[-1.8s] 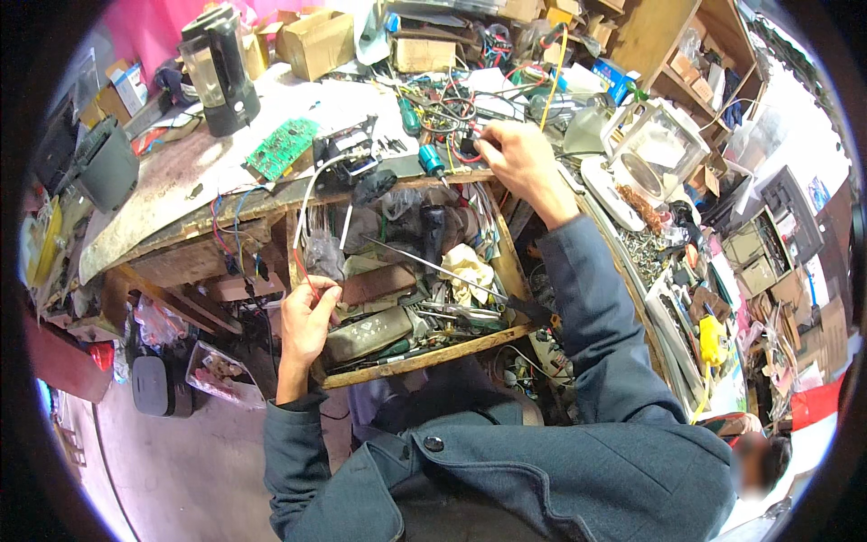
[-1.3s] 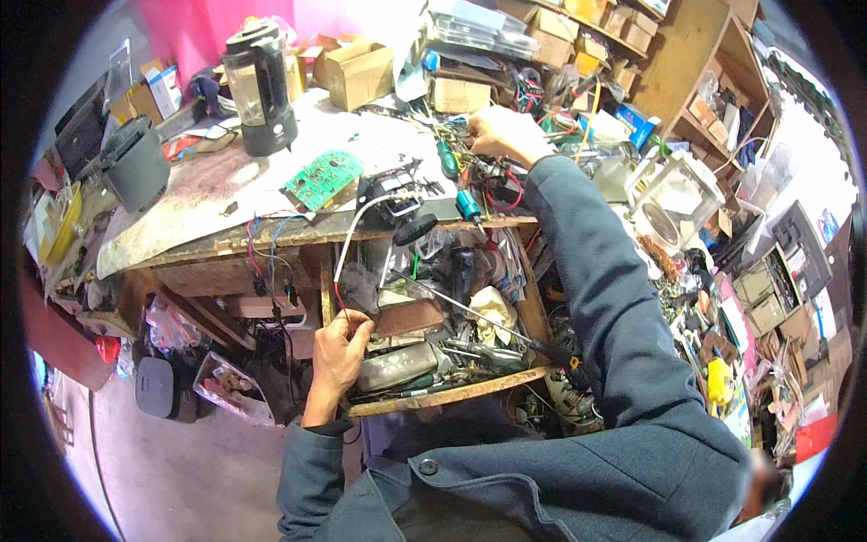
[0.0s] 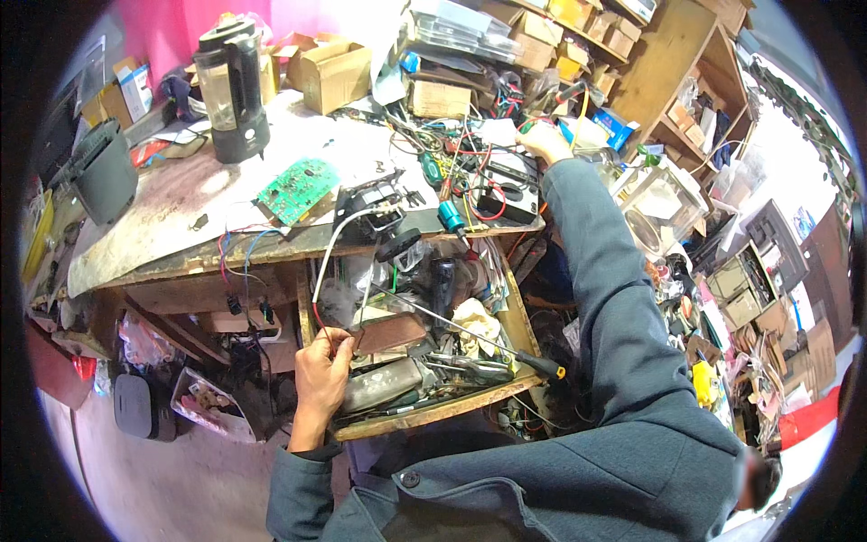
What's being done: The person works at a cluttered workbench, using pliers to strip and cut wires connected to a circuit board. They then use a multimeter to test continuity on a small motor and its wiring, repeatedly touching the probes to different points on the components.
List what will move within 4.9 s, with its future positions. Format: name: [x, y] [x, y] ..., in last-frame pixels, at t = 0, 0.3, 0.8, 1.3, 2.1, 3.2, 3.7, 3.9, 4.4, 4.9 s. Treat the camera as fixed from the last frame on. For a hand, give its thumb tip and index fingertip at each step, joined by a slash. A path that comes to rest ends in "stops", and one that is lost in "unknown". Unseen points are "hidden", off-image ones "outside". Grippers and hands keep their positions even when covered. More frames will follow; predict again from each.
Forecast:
multimeter probe with red lead: hidden [518, 113] [548, 33] [615, 168] [477, 329] [465, 335] [460, 333] [454, 336] [414, 360] [409, 319]
multimeter probe with black lead: hidden [558, 97] [559, 26] [600, 148] [452, 293] [435, 306] [427, 305] [418, 311] [374, 320] [358, 340]
left hand: [348, 340]/[346, 340] [347, 339]/[345, 339] [344, 338]/[341, 332] [343, 340]/[348, 317] [363, 317]/[367, 305] [341, 323]/[349, 308] [350, 325]/[361, 314] [347, 322]/[358, 311] [346, 321]/[336, 296] [349, 249]/[355, 237]
right hand: [516, 136]/[531, 137] [518, 99]/[520, 95] [542, 25]/[548, 26] [597, 152]/[590, 130] [421, 293]/[415, 289] [402, 314]/[398, 309] [398, 318]/[396, 311] [396, 321]/[395, 313] [380, 353]/[372, 333] [412, 308]/[406, 285]

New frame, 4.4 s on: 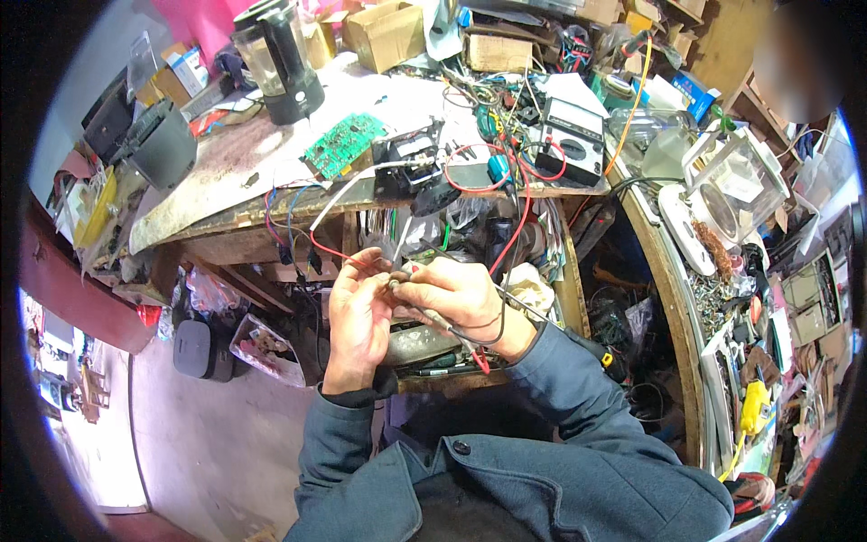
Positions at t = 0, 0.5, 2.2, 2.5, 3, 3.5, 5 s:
multimeter probe with red lead: [442, 322] [440, 279] [507, 169] [507, 174] [513, 178] [516, 177] [515, 185]
multimeter probe with black lead: [409, 276] [386, 295] [422, 297] [421, 300] [423, 305] [423, 307] [429, 291]
left hand: [382, 275]/[376, 250] [382, 203]/[391, 191] [424, 207]/[419, 194] [422, 206]/[417, 195] [426, 209]/[421, 197] [422, 208]/[418, 199] [393, 209]/[392, 197]
right hand: [408, 311]/[399, 290] [447, 267]/[437, 242] [462, 166]/[460, 161] [462, 170]/[460, 163] [470, 170]/[468, 162] [474, 168]/[472, 159] [476, 146]/[472, 133]

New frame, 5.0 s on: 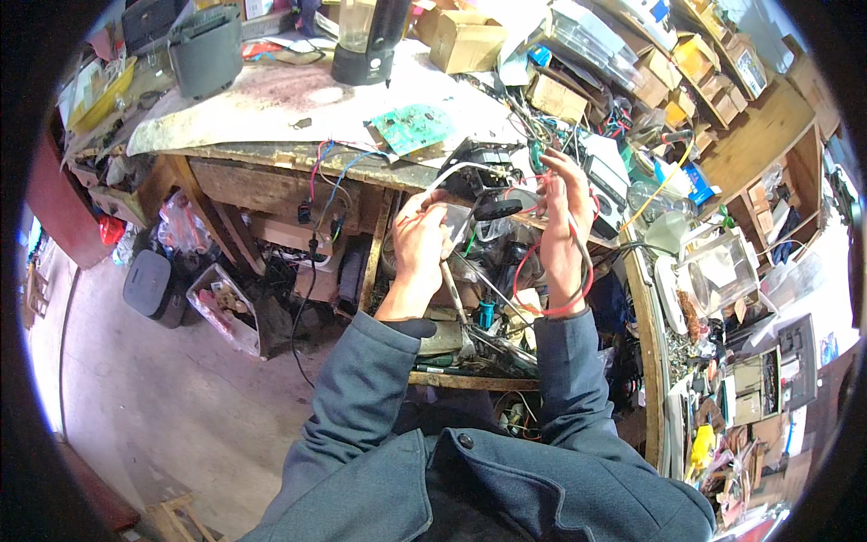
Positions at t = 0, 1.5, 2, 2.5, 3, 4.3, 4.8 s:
multimeter probe with red lead: [569, 220] [517, 213] [481, 286] [499, 279] [525, 287] [511, 309] [503, 306]
multimeter probe with black lead: [451, 290] [443, 293] [447, 274] [448, 253] [471, 269] [449, 305] [442, 307]
left hand: [441, 204]/[442, 193] [439, 201]/[443, 191] [428, 200]/[441, 176] [429, 212]/[437, 201] [413, 214]/[416, 204] [403, 280]/[412, 268] [409, 286]/[412, 267]
right hand: [549, 177]/[545, 165] [492, 193]/[501, 186] [439, 279]/[449, 272] [450, 274]/[454, 254] [472, 284]/[469, 264] [463, 326]/[458, 308] [463, 331]/[457, 313]

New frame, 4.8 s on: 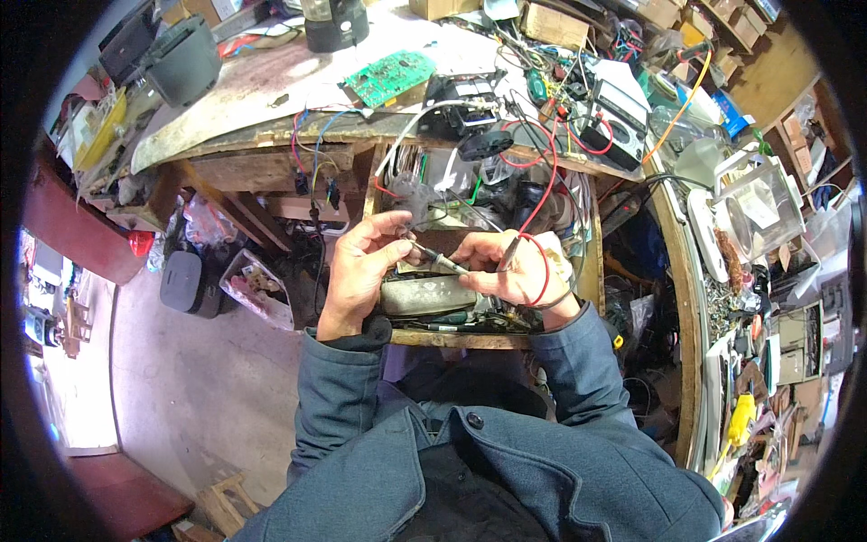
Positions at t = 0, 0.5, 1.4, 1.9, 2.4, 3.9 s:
multimeter probe with red lead: [508, 255] [499, 256] [512, 109] [489, 144] [457, 141] [504, 197]
multimeter probe with black lead: [442, 262] [436, 259] [449, 259] [451, 261] [442, 263] [461, 286]
left hand: [405, 243]/[407, 222] [411, 239]/[417, 226] [412, 232]/[418, 219] [412, 232]/[419, 220] [405, 233]/[411, 219] [423, 265]/[424, 243]
right hand: [464, 286]/[458, 267] [452, 276]/[448, 264] [474, 118]/[483, 114] [460, 134]/[460, 116] [446, 134]/[450, 115] [482, 158]/[486, 176]

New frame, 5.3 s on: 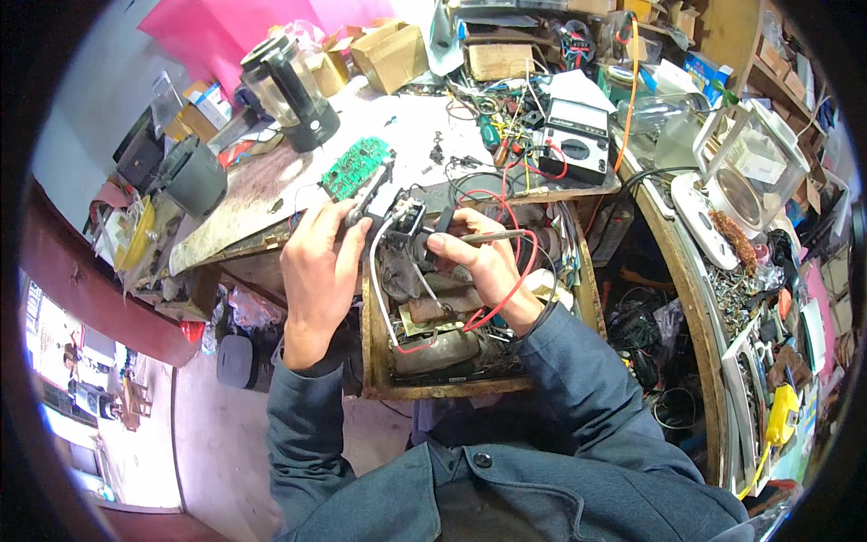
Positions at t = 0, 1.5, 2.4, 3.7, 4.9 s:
small electric motor with black fan and lead wires: [397, 228] [387, 302] [353, 289] [349, 288] [360, 299]
multimeter probe with red lead: [481, 238] [456, 252] [481, 253] [527, 308] [480, 247]
multimeter probe with black lead: hidden hidden [490, 290] [488, 310] [510, 267]
left hand: [363, 224]/[354, 209] [335, 297]/[380, 284] [306, 310]/[358, 282] [309, 310]/[349, 282] [328, 318]/[355, 281]
right hand: [430, 239]/[435, 230] [409, 279]/[414, 257] [450, 266]/[442, 264] [493, 337]/[474, 315] [457, 278]/[461, 269]

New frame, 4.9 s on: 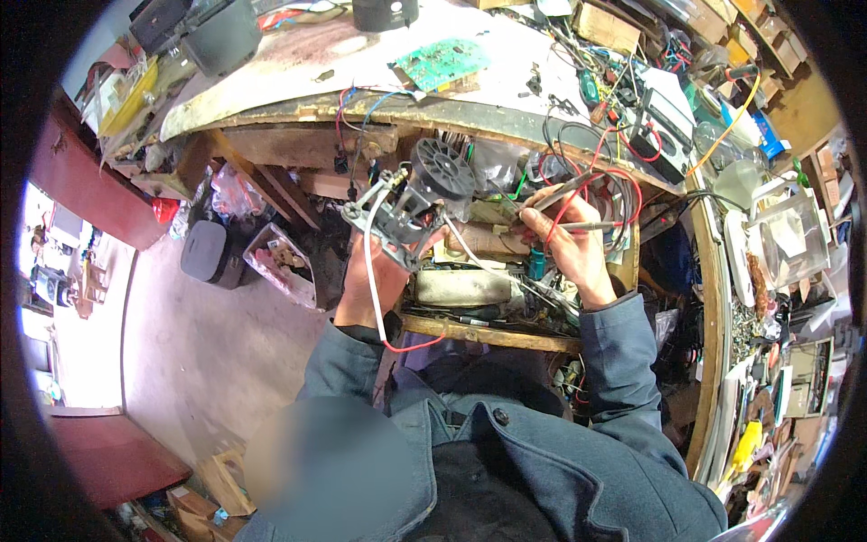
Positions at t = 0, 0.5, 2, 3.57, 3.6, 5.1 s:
small electric motor with black fan and lead wires: [413, 207] [388, 202] [428, 212] [405, 206] [407, 206] [423, 215]
multimeter probe with red lead: [558, 195] [580, 199] [598, 246] [557, 229] [564, 229] [531, 241]
multimeter probe with black lead: [583, 226] [583, 238] [586, 206] [544, 203] [548, 200] [513, 212]
left hand: [369, 220]/[401, 186] [321, 218]/[403, 189] [398, 248]/[404, 194] [335, 212]/[411, 198] [335, 212]/[413, 198] [370, 218]/[418, 201]
right hand: [525, 217]/[529, 210] [536, 212]/[534, 204] [561, 206]/[560, 203] [519, 210]/[512, 196] [521, 207]/[513, 195] [488, 211]/[486, 207]

